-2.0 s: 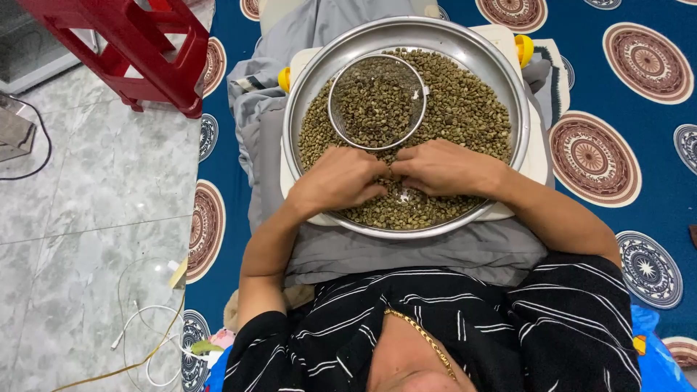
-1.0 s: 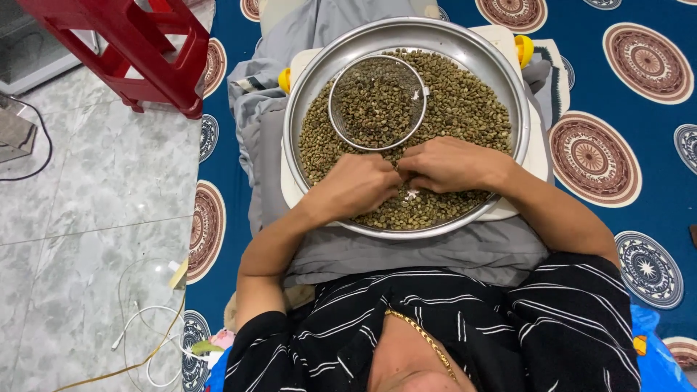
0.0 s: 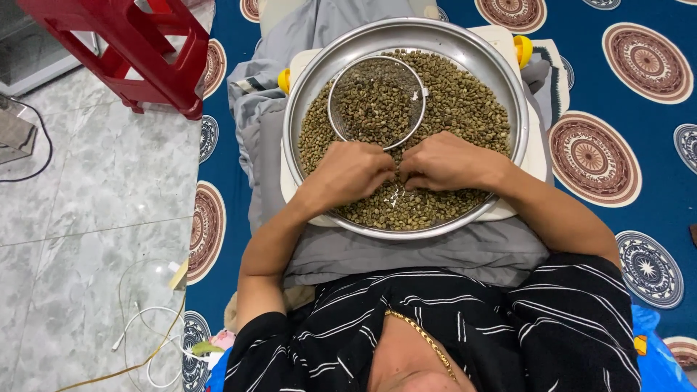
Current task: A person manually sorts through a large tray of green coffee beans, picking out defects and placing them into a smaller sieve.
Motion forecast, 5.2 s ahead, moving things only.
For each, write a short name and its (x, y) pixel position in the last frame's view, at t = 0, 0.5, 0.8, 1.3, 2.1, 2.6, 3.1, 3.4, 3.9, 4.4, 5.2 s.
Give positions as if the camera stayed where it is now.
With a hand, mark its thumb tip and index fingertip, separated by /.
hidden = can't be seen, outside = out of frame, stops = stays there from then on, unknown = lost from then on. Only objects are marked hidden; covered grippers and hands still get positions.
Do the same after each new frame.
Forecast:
left hand: (386, 167)/(388, 170) (389, 185)/(388, 183) (380, 156)/(382, 158) (371, 187)/(375, 175) (376, 167)/(384, 167) (368, 190)/(371, 180) (369, 171)/(379, 174) (370, 164)/(379, 167) (337, 166)/(331, 159) (372, 165)/(381, 165) (371, 178)/(375, 176)
right hand: (410, 184)/(409, 179) (417, 137)/(408, 135) (406, 114)/(398, 112) (411, 182)/(414, 181) (413, 195)/(395, 178) (409, 179)/(407, 176) (411, 173)/(401, 170) (403, 192)/(394, 184) (409, 166)/(413, 161) (407, 163)/(405, 157) (410, 148)/(409, 146)

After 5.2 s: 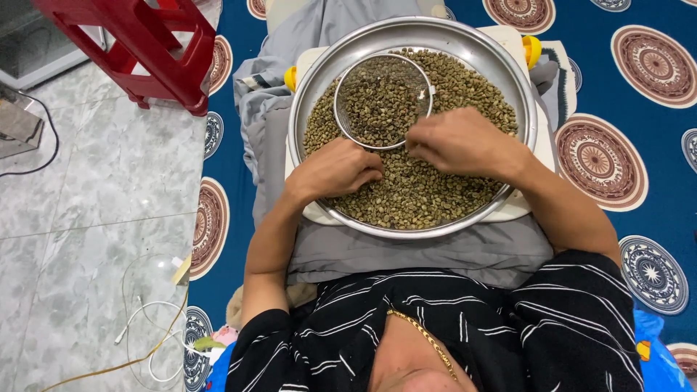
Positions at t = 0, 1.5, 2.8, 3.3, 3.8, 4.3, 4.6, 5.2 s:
left hand: (376, 175)/(380, 174) (359, 179)/(375, 167) (383, 166)/(385, 165) (380, 172)/(380, 170) (384, 179)/(387, 177) (367, 147)/(371, 145) (363, 177)/(365, 173) (354, 168)/(355, 166)
right hand: (415, 146)/(414, 144) (400, 187)/(402, 179) (411, 171)/(408, 164) (406, 171)/(402, 168) (413, 168)/(409, 163) (394, 186)/(393, 176) (404, 178)/(398, 173) (401, 149)/(401, 146)

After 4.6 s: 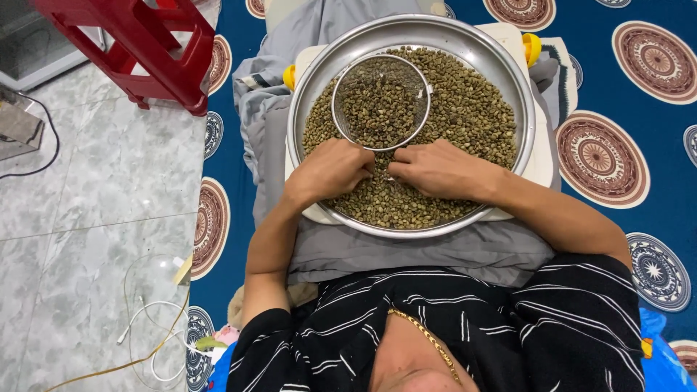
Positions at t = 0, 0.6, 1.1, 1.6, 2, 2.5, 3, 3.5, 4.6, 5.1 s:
left hand: (362, 176)/(364, 172) (353, 166)/(354, 164) (367, 139)/(378, 139) (372, 178)/(373, 174) (372, 173)/(374, 174) (376, 162)/(381, 165) (376, 134)/(377, 136) (376, 172)/(375, 172) (372, 170)/(376, 172) (367, 178)/(374, 169)
right hand: (404, 176)/(397, 171) (400, 147)/(400, 143) (388, 185)/(385, 169) (402, 166)/(400, 163) (404, 163)/(405, 164) (408, 129)/(398, 114) (404, 180)/(403, 178) (403, 142)/(403, 139) (405, 171)/(402, 166) (409, 162)/(410, 158)

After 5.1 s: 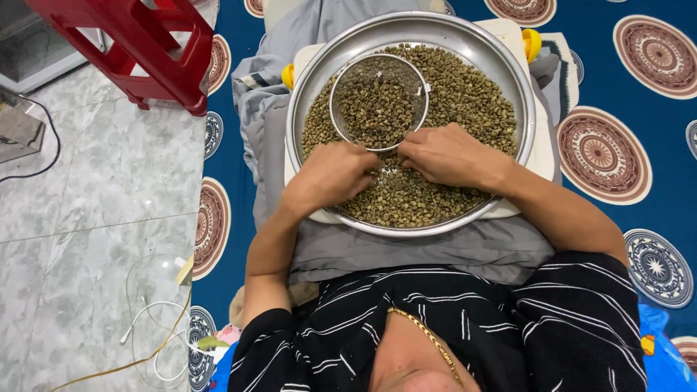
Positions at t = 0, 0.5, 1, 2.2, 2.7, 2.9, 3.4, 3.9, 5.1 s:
small round metal mesh sieve: (379, 102) (379, 102) (379, 102) (381, 86) stops
left hand: (366, 177)/(373, 167) (371, 167)/(373, 167) (369, 158)/(375, 161) (416, 202)/(442, 175) (377, 162)/(379, 158) (378, 159)/(382, 154) (389, 167)/(387, 159) (382, 148)/(385, 147) (391, 180)/(389, 173)
right hand: (408, 160)/(409, 156) (405, 163)/(406, 154) (395, 177)/(389, 169) (426, 132)/(425, 132) (418, 157)/(415, 153) (413, 180)/(406, 165) (415, 160)/(409, 158) (410, 179)/(400, 173) (417, 181)/(412, 178)

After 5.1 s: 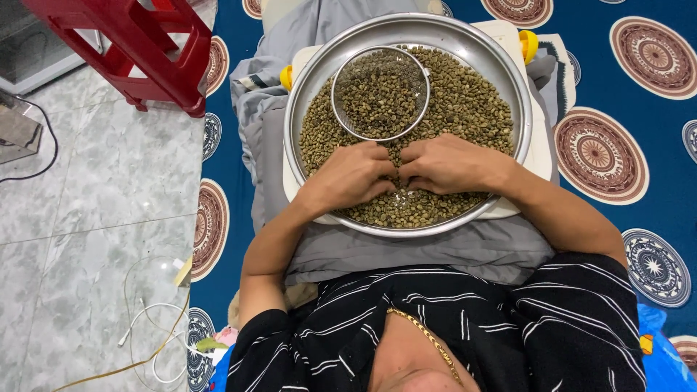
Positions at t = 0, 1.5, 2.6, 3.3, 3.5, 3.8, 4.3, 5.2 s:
left hand: (391, 181)/(388, 175) (393, 183)/(394, 181) (385, 159)/(386, 159) (390, 154)/(391, 151) (385, 148)/(385, 147) (380, 140)/(374, 145) (386, 137)/(379, 140) (399, 160)/(393, 156)
right hand: (416, 183)/(411, 180) (422, 137)/(418, 138) (415, 160)/(422, 159) (425, 151)/(420, 147) (415, 165)/(406, 155) (414, 165)/(417, 161) (415, 158)/(419, 155) (417, 142)/(419, 141)

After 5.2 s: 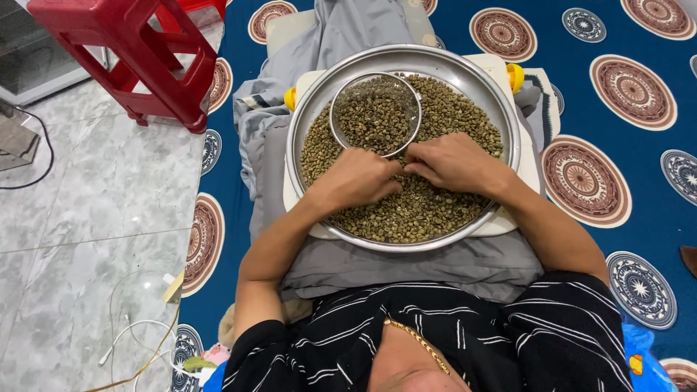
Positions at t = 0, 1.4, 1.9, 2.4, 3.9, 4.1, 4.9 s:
left hand: (396, 182)/(391, 178) (399, 185)/(401, 182) (413, 197)/(414, 186) (389, 199)/(395, 202) (388, 186)/(388, 186) (388, 188)/(388, 186) (390, 182)/(394, 178)
right hand: (413, 166)/(415, 165) (425, 177)/(418, 176) (433, 193)/(434, 192) (427, 177)/(424, 179) (407, 169)/(408, 172) (411, 126)/(397, 114) (411, 182)/(413, 178)

